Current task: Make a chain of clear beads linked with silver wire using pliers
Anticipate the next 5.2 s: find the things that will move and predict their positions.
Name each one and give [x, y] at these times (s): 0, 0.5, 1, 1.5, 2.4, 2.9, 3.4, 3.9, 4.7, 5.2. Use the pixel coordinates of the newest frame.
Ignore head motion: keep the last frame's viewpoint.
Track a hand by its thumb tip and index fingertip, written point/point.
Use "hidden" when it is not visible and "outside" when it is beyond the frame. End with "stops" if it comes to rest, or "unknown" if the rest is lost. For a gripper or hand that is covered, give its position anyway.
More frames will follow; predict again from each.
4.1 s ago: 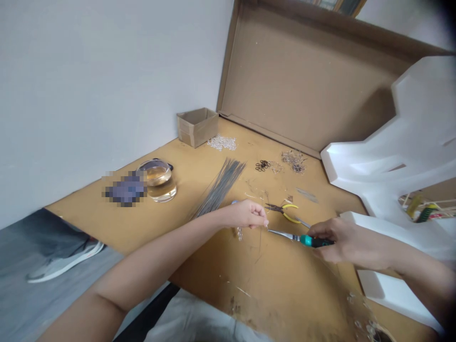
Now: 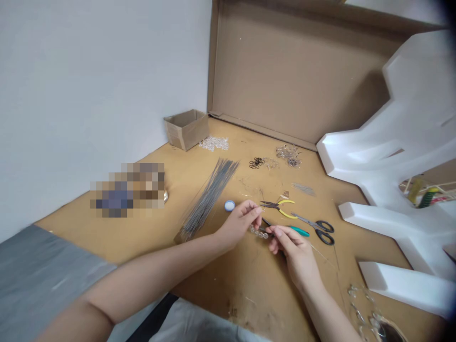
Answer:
green-handled pliers: [282, 233] [282, 233] [282, 233] [282, 233] [282, 233] [282, 233] [280, 235] [294, 231] [289, 244] [282, 244]
clear bead and silver wire chain: [260, 233] [273, 236] [275, 234] [276, 235] [271, 240] [273, 241] [265, 238] [263, 242] [260, 213] [255, 212]
left hand: [263, 209]/[259, 217] [274, 226]/[270, 231] [276, 230]/[275, 228] [278, 233]/[275, 233] [278, 233]/[271, 233] [275, 235]/[276, 233] [274, 226]/[271, 228] [271, 227]/[266, 227] [265, 209]/[260, 208] [259, 207]/[259, 207]
right hand: [277, 229]/[271, 229] [281, 240]/[275, 241] [280, 243]/[275, 245] [280, 247]/[273, 241] [281, 241]/[276, 244] [281, 239]/[276, 246] [285, 250]/[286, 223] [300, 241]/[294, 228] [297, 254]/[282, 253] [291, 250]/[275, 253]

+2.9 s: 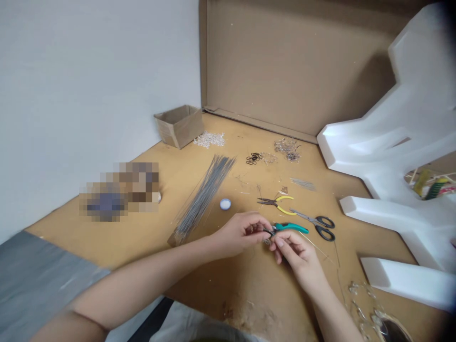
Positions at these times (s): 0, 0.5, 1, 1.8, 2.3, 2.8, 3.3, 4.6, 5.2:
green-handled pliers: [280, 230] [278, 233] [291, 229] [285, 244] [279, 244] [278, 244] [277, 242] [279, 240] [277, 239]
clear bead and silver wire chain: [268, 241] [260, 238] [258, 243] [254, 213] [249, 211] hidden hidden [254, 220] [256, 216]
left hand: [270, 236]/[272, 233] [269, 226]/[266, 227] [265, 227]/[261, 227] [259, 208]/[254, 207] [253, 206]/[254, 205] [254, 211]/[256, 213] [253, 212]/[257, 215] [259, 209]/[258, 211] [258, 208]/[257, 212]
right hand: [277, 239]/[272, 246] [283, 249]/[284, 221] [298, 240]/[291, 226] [294, 254]/[278, 253] [288, 250]/[271, 254] [286, 249]/[270, 253] [285, 248]/[270, 253] [285, 247]/[270, 245] [281, 245]/[272, 248]

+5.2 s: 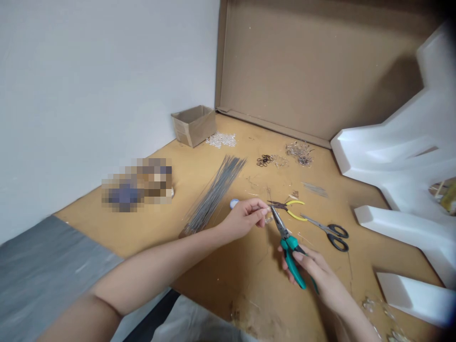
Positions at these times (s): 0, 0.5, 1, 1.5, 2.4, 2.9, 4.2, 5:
green-handled pliers: [289, 244] [286, 242] [287, 242] [298, 237] stops
clear bead and silver wire chain: [268, 219] [266, 225] [267, 227] [267, 217] [277, 244] [274, 248] [270, 256] [275, 241]
left hand: [271, 211]/[269, 215] [268, 207]/[269, 213] [268, 208]/[268, 214] [265, 203]/[265, 208] [276, 224]/[277, 228] [276, 234]/[278, 230] [273, 235]/[270, 235] [278, 230]/[277, 228]
right hand: [293, 251]/[282, 254] [288, 250]/[279, 251] [285, 251]/[281, 255] [293, 247]/[292, 235] [291, 232]/[282, 230] [285, 236]/[278, 237] [283, 239]/[276, 241] [292, 235]/[284, 235]

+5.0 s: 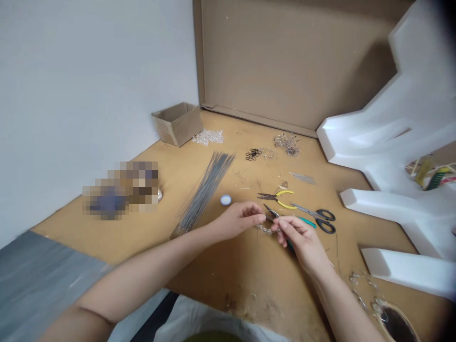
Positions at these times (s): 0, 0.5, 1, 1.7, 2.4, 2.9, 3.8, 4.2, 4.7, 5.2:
clear bead and silver wire chain: [264, 230] [263, 237] [265, 245] [264, 244] [264, 230] [266, 228] [268, 240] [270, 241] [268, 241] [269, 248]
left hand: [266, 219]/[266, 218] [264, 212]/[265, 220] [267, 222]/[265, 231] [267, 220]/[265, 227] [262, 210]/[259, 215] [264, 214]/[261, 219] [268, 222]/[267, 229] [268, 227]/[267, 233] [273, 231]/[267, 236] [269, 223]/[265, 230]
right hand: [280, 223]/[274, 224] [277, 226]/[273, 231] [276, 229]/[270, 235] [276, 231]/[273, 236] [275, 231]/[271, 226] [277, 231]/[273, 226] [280, 228]/[273, 226] [280, 227]/[276, 229] [276, 233]/[274, 240] [280, 233]/[274, 226]

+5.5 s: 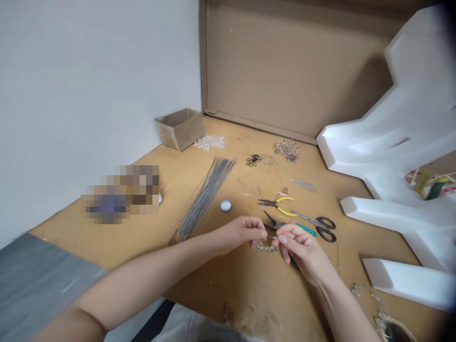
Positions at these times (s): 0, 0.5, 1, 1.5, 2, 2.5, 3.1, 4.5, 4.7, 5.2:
clear bead and silver wire chain: [266, 249] [269, 250] [271, 252] [276, 238] [272, 248] [271, 255] [279, 241] [280, 233] [285, 235] [300, 211]
left hand: [270, 233]/[263, 238] [266, 228]/[267, 237] [268, 230]/[269, 239] [263, 221]/[270, 227] [265, 226]/[269, 226] [272, 235]/[269, 235] [267, 227]/[264, 225] [265, 224]/[269, 221] [267, 226]/[268, 227] [284, 219]/[283, 219]
right hand: [280, 236]/[277, 236] [279, 235]/[274, 240] [280, 233]/[275, 235] [282, 230]/[273, 225] [282, 231]/[276, 221] [274, 238]/[272, 221] [287, 227]/[284, 234] [286, 226]/[275, 222] [289, 226]/[277, 222] [309, 223]/[299, 214]

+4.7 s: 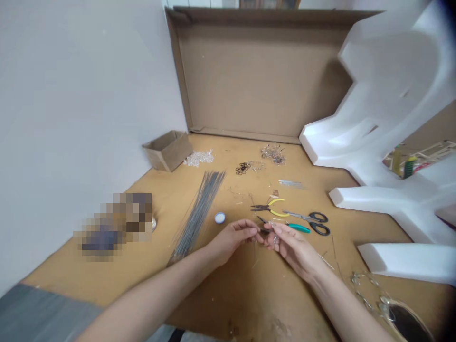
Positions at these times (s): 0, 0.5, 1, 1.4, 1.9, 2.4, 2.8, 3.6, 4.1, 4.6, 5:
clear bead and silver wire chain: [274, 237] [285, 210] [284, 211] [284, 214] [278, 206] [279, 205] [279, 205] [276, 214] [279, 219] [279, 221] [279, 223]
left hand: [257, 230]/[259, 231] [271, 221]/[271, 221] [268, 211]/[268, 217] [271, 214]/[269, 222] [268, 211]/[266, 214] [268, 211]/[267, 215] [270, 212]/[268, 217] [273, 216]/[272, 217] [272, 216]/[275, 221] [274, 219]/[276, 217] [272, 219]/[273, 216]
right hand: [276, 227]/[266, 225] [294, 220]/[284, 213] [295, 218]/[285, 212] [295, 216]/[285, 214] [291, 220]/[284, 217] [292, 218]/[285, 220] [293, 219]/[288, 221] [295, 214]/[283, 214] [289, 219]/[281, 223] [286, 222]/[276, 220] [288, 223]/[281, 217]

